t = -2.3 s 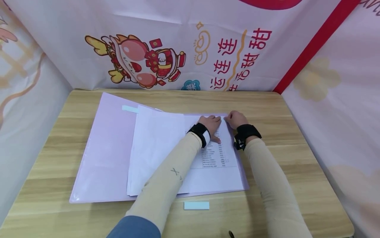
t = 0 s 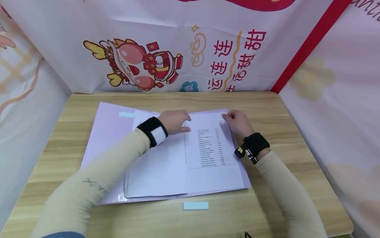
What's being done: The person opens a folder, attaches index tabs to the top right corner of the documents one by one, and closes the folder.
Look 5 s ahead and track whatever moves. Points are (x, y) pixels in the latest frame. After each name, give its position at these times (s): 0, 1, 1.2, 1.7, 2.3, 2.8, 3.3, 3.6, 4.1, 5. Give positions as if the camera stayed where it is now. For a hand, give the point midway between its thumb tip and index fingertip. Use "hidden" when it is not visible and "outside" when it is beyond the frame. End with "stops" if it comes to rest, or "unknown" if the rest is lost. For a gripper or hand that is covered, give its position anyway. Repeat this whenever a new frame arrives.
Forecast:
printed paper sheets: (156, 156) (156, 156) (156, 156) (156, 156) (156, 156) (156, 155) (156, 154) (156, 153) (155, 150) (168, 141)
left hand: (188, 127) (120, 159) (114, 165) (113, 169) stops
right hand: (222, 117) (164, 169) (146, 184) (129, 199) (128, 196) (129, 196) (132, 196) (135, 194) (138, 192) (181, 178)

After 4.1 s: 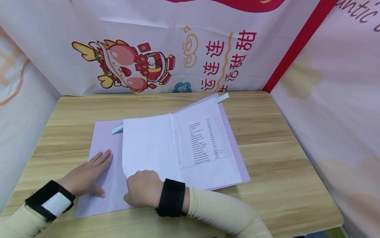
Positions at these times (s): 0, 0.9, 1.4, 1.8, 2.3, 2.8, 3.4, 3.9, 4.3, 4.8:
printed paper sheets: (150, 152) (162, 143) (186, 142) (201, 142) (202, 150) (202, 152) stops
right hand: (133, 196) (176, 179) (213, 173) (229, 174) (237, 179) (234, 181) (232, 182) (232, 183) (233, 184) (240, 179)

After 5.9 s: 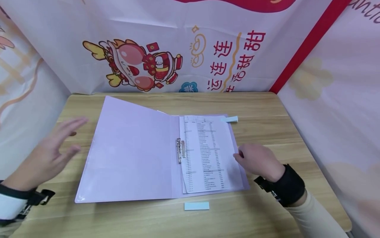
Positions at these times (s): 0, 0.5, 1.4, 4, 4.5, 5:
lilac plastic folder: (167, 153) (167, 153) (166, 153) (185, 143) (195, 141) (198, 145)
left hand: (85, 132) (61, 115) (91, 134) (165, 118) (173, 137) (178, 154)
right hand: (236, 159) (199, 145) (176, 153) unknown

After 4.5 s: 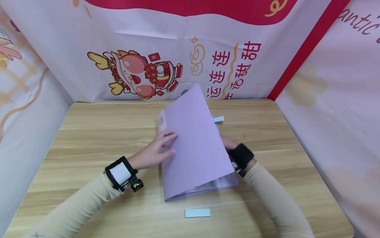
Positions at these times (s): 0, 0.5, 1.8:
left hand: (174, 142) (178, 159) (179, 162)
right hand: (205, 137) (220, 139) (218, 150)

